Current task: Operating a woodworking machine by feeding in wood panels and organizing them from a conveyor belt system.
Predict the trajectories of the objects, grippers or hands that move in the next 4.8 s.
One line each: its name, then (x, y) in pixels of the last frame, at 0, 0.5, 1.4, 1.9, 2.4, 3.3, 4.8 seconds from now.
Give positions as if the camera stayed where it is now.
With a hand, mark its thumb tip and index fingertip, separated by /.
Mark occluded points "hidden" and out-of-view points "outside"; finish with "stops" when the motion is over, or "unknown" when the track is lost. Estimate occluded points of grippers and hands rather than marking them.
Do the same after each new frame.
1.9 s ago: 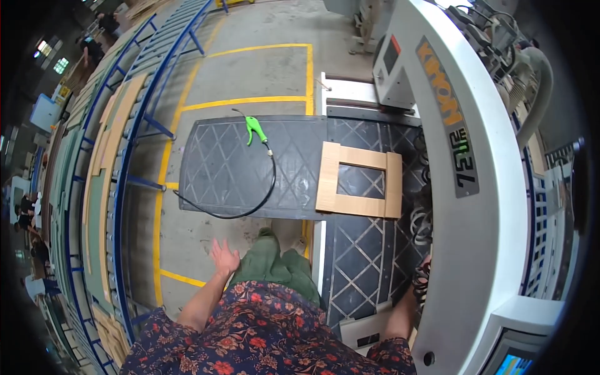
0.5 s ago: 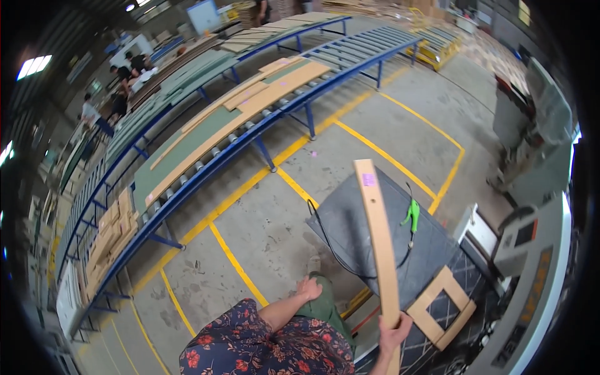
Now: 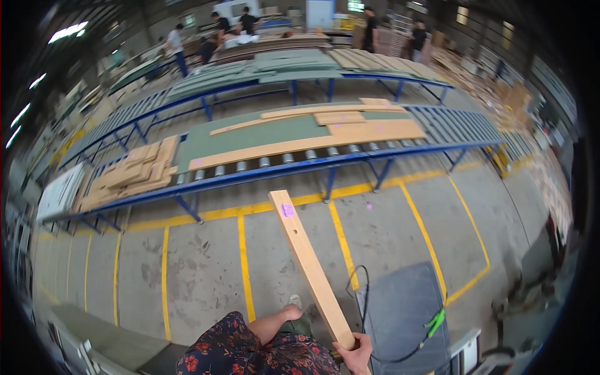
long narrow wooden plank: (319, 286) (260, 259) (203, 206) (164, 186) (130, 165) (121, 167) (133, 164)
left hand: (305, 312)/(299, 311) (254, 254)/(273, 250) (203, 214)/(212, 200) (162, 192)/(171, 184) (137, 171)/(144, 171) (131, 224)/(132, 228) (163, 201)/(164, 204)
right hand: (336, 344)/(351, 336) (293, 288)/(303, 279) (232, 197)/(248, 197) (200, 175)/(212, 175) (172, 162)/(180, 165) (155, 151)/(159, 149) (169, 252)/(166, 254)

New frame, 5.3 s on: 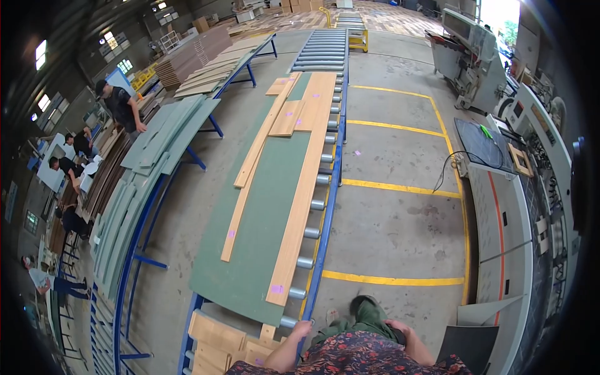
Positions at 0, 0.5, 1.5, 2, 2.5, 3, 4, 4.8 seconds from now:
long narrow wooden plank: (263, 129) (263, 129) (263, 129) (267, 119) (289, 114) (307, 127) (457, 201) (513, 201)
left hand: (310, 321)/(313, 325) (319, 277)/(321, 282) (265, 189)/(256, 188) (256, 185)/(241, 182) (294, 202)/(280, 205) (272, 214)/(256, 216) (358, 128)/(361, 114) (495, 161)/(498, 151)
right hand: (382, 322)/(377, 328) (385, 265)/(385, 269) (397, 203)/(397, 209) (387, 190)/(387, 196) (330, 172)/(333, 181) (308, 161)/(306, 168) (466, 203)/(463, 200) (515, 260)/(512, 257)

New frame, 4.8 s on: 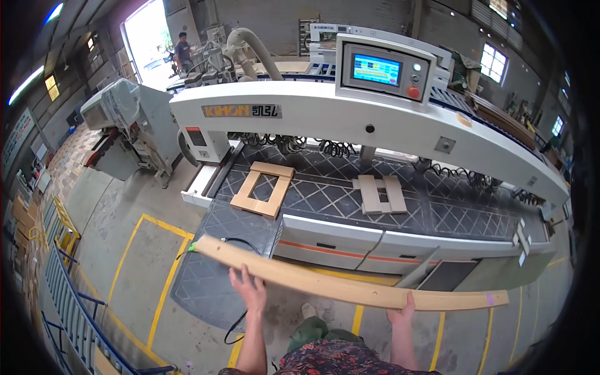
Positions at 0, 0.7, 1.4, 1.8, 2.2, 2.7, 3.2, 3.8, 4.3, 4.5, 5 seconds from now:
long narrow wooden plank: (337, 289) (355, 192) (357, 171) (361, 166) (350, 164) (329, 157) (328, 153) (326, 147) stops
rectangular wooden frame jig: (262, 188) (262, 188) (262, 188) (262, 188) (262, 188) (262, 188) (262, 188) (262, 188) (259, 169) (259, 163) (259, 162)
left hand: (258, 279)/(244, 266) (284, 286)/(277, 281) (308, 297)/(305, 300) (300, 287)/(297, 290) (307, 281)/(304, 284) (316, 298)/(313, 303) (318, 306)/(315, 312) (275, 211)/(258, 213) (272, 182)/(251, 181) (272, 175)/(252, 174) (275, 173)/(255, 173)
right hand: (411, 292)/(401, 287) (398, 200)/(390, 198) (381, 163)/(375, 163) (370, 161)/(366, 158) (357, 167)/(355, 171) (339, 163)/(343, 157) (350, 175)/(354, 172) (335, 183)/(340, 176) (320, 217)/(329, 202) stops

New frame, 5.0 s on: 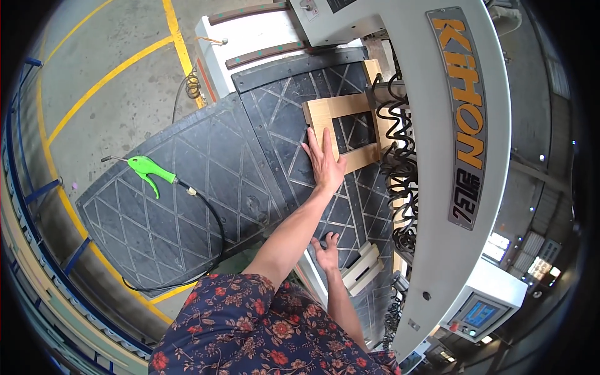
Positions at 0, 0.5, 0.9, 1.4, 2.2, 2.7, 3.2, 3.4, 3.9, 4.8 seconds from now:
rectangular wooden frame jig: (349, 132) (352, 138) (352, 141) (357, 145) (352, 149) stops
grey slotted board jig: (360, 269) (360, 269) (360, 269) (360, 269) (359, 262) (374, 274) (379, 270) (378, 275) (388, 290) (388, 290)
left hand: (341, 156)/(325, 127) (348, 167)/(332, 143) (349, 168)/(333, 144) (345, 184)/(333, 155) (307, 199)/(307, 175) (298, 234)/(292, 214) (295, 236)/(291, 216) (294, 236)/(290, 216) (290, 235)/(288, 216) (228, 271)/(219, 266)
right hand: (312, 239)/(331, 233) (314, 242)/(330, 233) (312, 242)/(330, 233) (314, 245)/(329, 235) (353, 275)/(363, 278) (366, 282)/(374, 286) (374, 276)/(381, 278) (378, 277)/(385, 279) (408, 322)/(408, 321) (308, 290)/(306, 287)

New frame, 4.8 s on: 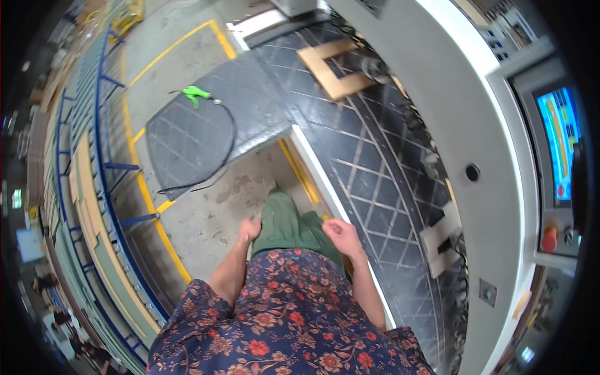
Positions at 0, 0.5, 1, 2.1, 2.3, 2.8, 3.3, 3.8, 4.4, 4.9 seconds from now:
medium-length wooden board: hidden (88, 191) (88, 191) (88, 191) (88, 191) (88, 191) (92, 180) (95, 179) (102, 174) (98, 187)
left hand: (259, 220)/(252, 217) (240, 237)/(240, 233) (207, 277)/(212, 276) (143, 230)/(148, 230) (130, 226)/(134, 226) (115, 224)/(118, 224) (110, 233)/(113, 242) (100, 233)/(104, 236) (105, 247)/(107, 250) (97, 194)/(97, 207)
right hand: (328, 227)/(329, 225) (318, 234)/(318, 235) (211, 223)/(218, 215) (164, 176)/(166, 177) (146, 172)/(151, 172) (116, 160)/(121, 160) (86, 148)/(84, 141) (83, 145)/(86, 135) (83, 145)/(85, 139) (82, 182)/(78, 179)

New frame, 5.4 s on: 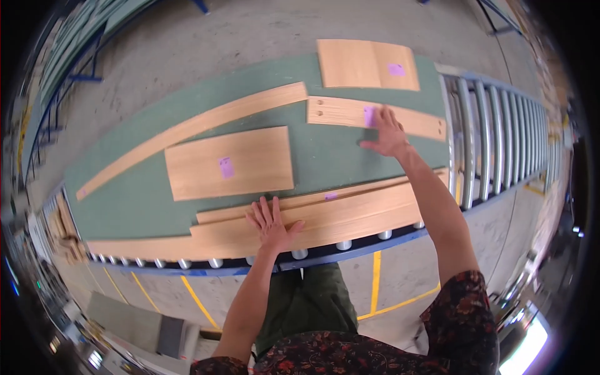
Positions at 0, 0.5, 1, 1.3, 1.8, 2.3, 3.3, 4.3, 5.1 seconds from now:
short wooden plank with drilled holes: (378, 118) (380, 128) (324, 269) (314, 300) (274, 311) (214, 293) (180, 314) outside outside
left hand: (302, 224)/(272, 198) (312, 218)/(286, 192) (265, 263)/(258, 255) (290, 309)/(290, 308) (309, 311)/(310, 309) (253, 334)/(256, 329) (214, 357)/(216, 353) outside outside
right hand: (365, 147)/(378, 110) (388, 145)/(386, 113) (357, 284)/(350, 268) (332, 301)/(327, 292) (283, 304)/(291, 298) (232, 291)/(237, 283) (179, 299)/(175, 296) outside outside

